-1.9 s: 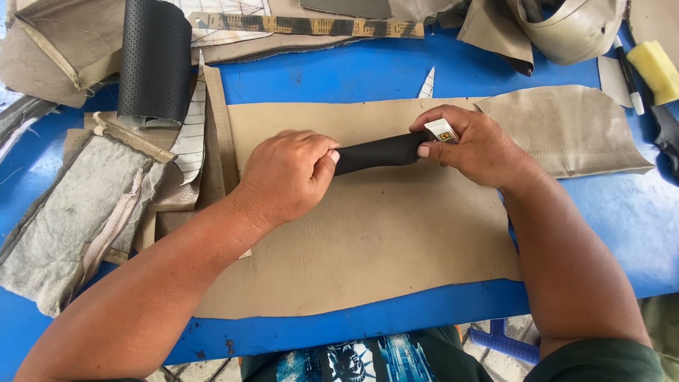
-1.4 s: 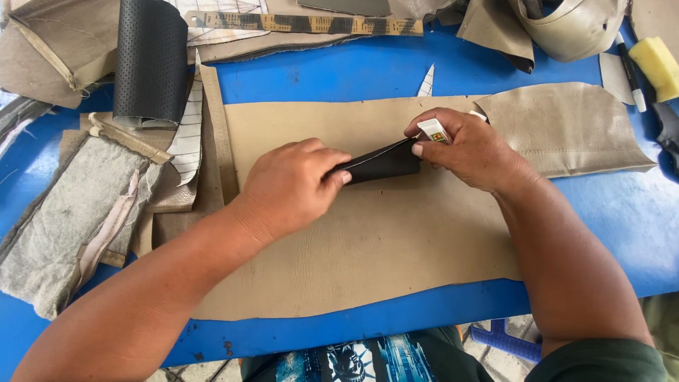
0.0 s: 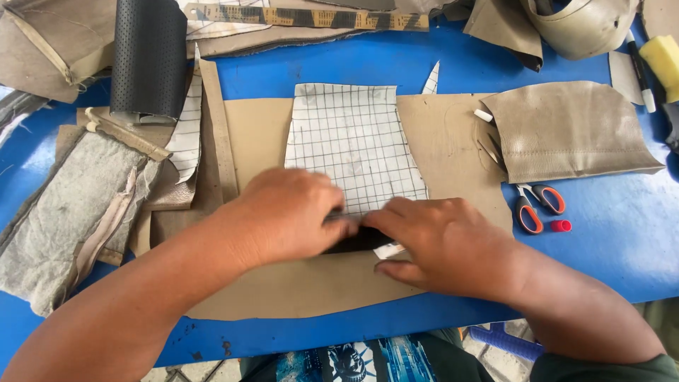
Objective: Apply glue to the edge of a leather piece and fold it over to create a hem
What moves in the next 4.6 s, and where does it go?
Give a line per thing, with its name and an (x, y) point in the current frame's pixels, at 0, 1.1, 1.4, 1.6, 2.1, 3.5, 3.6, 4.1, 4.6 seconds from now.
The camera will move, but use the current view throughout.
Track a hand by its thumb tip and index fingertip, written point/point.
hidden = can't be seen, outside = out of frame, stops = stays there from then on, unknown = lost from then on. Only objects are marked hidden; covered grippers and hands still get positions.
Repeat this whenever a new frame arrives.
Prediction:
black leather piece with white grid backing: (352, 159) (353, 151) (351, 141) (351, 142) (348, 145) (350, 146) (351, 146) (351, 145) (350, 138)
white glue tube: (389, 250) (398, 214) (402, 215) (386, 196) (340, 247) (421, 207) (420, 207) (466, 168) (431, 188)
left hand: (354, 230)/(325, 219) (318, 235)/(343, 239) (327, 264)/(318, 259) (310, 257)/(311, 237) (300, 247)/(310, 240) (306, 260)/(315, 231) (307, 258)/(314, 232) (323, 270)/(315, 234) (306, 215)/(308, 220)
right hand: (381, 269)/(369, 228) (400, 241)/(388, 219) (380, 240)/(379, 226) (364, 206)/(374, 205) (327, 263)/(315, 245) (414, 226)/(400, 222) (411, 224)/(398, 222) (449, 190)/(438, 190) (423, 207)/(425, 203)

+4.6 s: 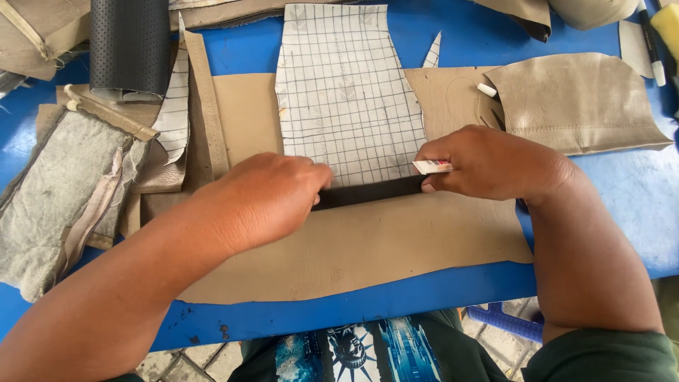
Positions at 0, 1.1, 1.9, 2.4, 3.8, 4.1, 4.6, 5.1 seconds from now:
black leather piece with white grid backing: (348, 115) (348, 112) (347, 110) (348, 109) (348, 108) (350, 111) (348, 109) (347, 100)
white glue tube: (433, 167) (433, 141) (389, 160) (437, 148) (396, 157) (458, 155) (446, 149) (436, 144)
left hand: (304, 196)/(306, 201) (387, 284)/(369, 186) (387, 285)/(365, 187) (388, 269)/(380, 181) (391, 268)/(374, 184) (388, 270)/(374, 184) (322, 211)/(346, 199) (313, 162)/(311, 168)
right hand: (425, 186)/(427, 182) (423, 155)/(388, 141) (376, 172)/(369, 165) (423, 160)/(416, 155) (386, 167)/(381, 159) (450, 164)/(442, 153) (423, 202)/(418, 173) (407, 157)/(425, 144)

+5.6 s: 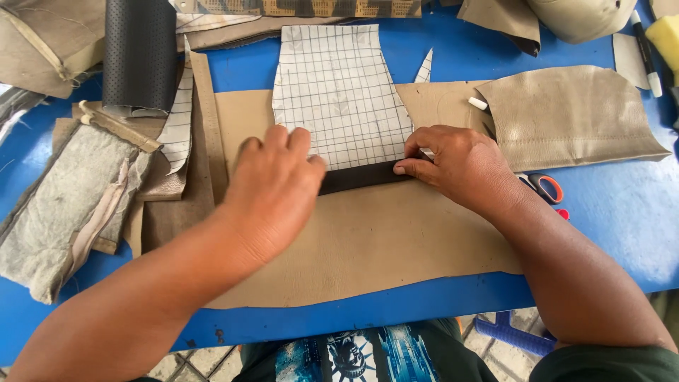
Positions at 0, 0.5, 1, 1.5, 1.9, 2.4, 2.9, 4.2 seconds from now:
black leather piece with white grid backing: (339, 115) (341, 115) (340, 139) (339, 136) (334, 130) (335, 126) (340, 138) (344, 137)
white glue tube: (426, 153) (419, 159) (410, 166) (402, 174) (320, 179) (311, 177) (383, 175) (402, 197)
left hand: (312, 173)/(314, 173) (323, 187)/(323, 184) (361, 274)/(355, 205) (376, 291)/(359, 207) (375, 287)/(353, 202) (374, 288)/(354, 204) (375, 288)/(358, 208) (342, 252)/(346, 202)
right hand: (397, 164)/(408, 156) (403, 183)/(408, 166) (399, 209)/(411, 209) (383, 187)/(383, 178) (308, 196)/(299, 181) (298, 193)/(292, 187) (368, 197)/(366, 185) (405, 232)/(393, 203)

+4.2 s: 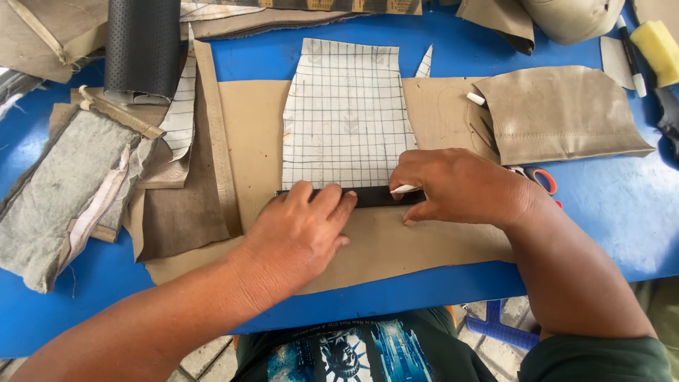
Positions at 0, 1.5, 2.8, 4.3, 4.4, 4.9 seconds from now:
black leather piece with white grid backing: (348, 129) (338, 117) (340, 119) (345, 109) stops
white glue tube: (404, 189) (360, 134) (385, 136) (415, 141) (411, 135) (411, 133)
left hand: (345, 243)/(350, 193) (368, 267)/(346, 180) (365, 267)/(346, 179) (320, 163)/(323, 153) (313, 152)/(310, 129) (372, 232)/(344, 158)
right hand: (407, 222)/(395, 195) (347, 153)/(336, 135) (371, 160)/(369, 153) (401, 153)/(398, 146) (399, 150)/(399, 135) (399, 148)/(396, 128)

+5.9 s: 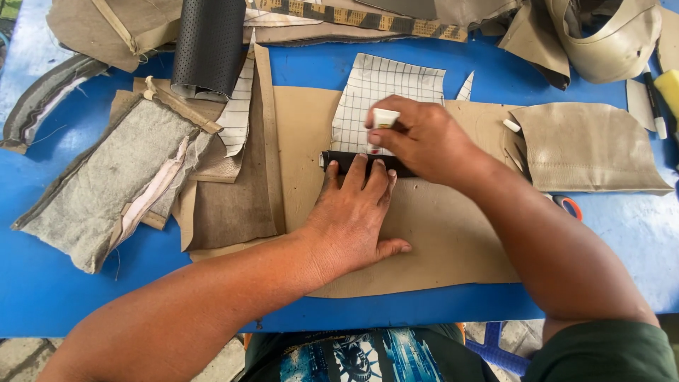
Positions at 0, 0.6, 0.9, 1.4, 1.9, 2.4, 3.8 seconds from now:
black leather piece with white grid backing: (361, 125) (388, 123) (388, 124) (393, 122) (399, 140) (395, 146) (384, 147)
white glue tube: (383, 122) (435, 126) (417, 127) (478, 126) (444, 176) (439, 168) (410, 133)
left hand: (404, 248)/(388, 174) (406, 247)/(390, 172) (403, 246)/(389, 171) (401, 246)/(390, 171) (357, 177)/(361, 169) (398, 241)/(386, 181) (398, 251)/(385, 182)
right hand: (379, 143)/(375, 126) (404, 141)/(402, 128) (402, 147)/(400, 132) (463, 140)/(458, 129) (434, 182)/(430, 177) (430, 178)/(431, 168) (399, 148)/(396, 130)

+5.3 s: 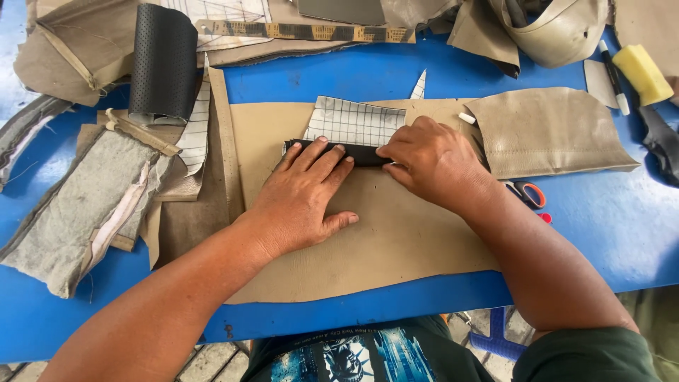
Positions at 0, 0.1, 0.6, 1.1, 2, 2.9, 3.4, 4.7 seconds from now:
black leather piece with white grid backing: (355, 136) (357, 136) (361, 164) (363, 163) (319, 170) (360, 166) (365, 166) (328, 151)
white glue tube: hidden hidden (410, 180) (424, 153) (333, 144) (409, 146) (435, 153) (332, 115)
left hand: (353, 219)/(349, 164) (353, 218)/(349, 165) (366, 255)/(360, 187) (366, 255)/(363, 187) (365, 254)/(358, 188) (364, 255)/(359, 189) (362, 254)/(359, 190) (364, 234)/(356, 168)
right hand: (385, 164)/(386, 155) (385, 162)/(389, 160) (391, 186)/(400, 181) (405, 162)/(395, 154) (316, 154)/(316, 154) (390, 163)/(389, 154) (423, 163)/(415, 154) (326, 123)/(319, 110)

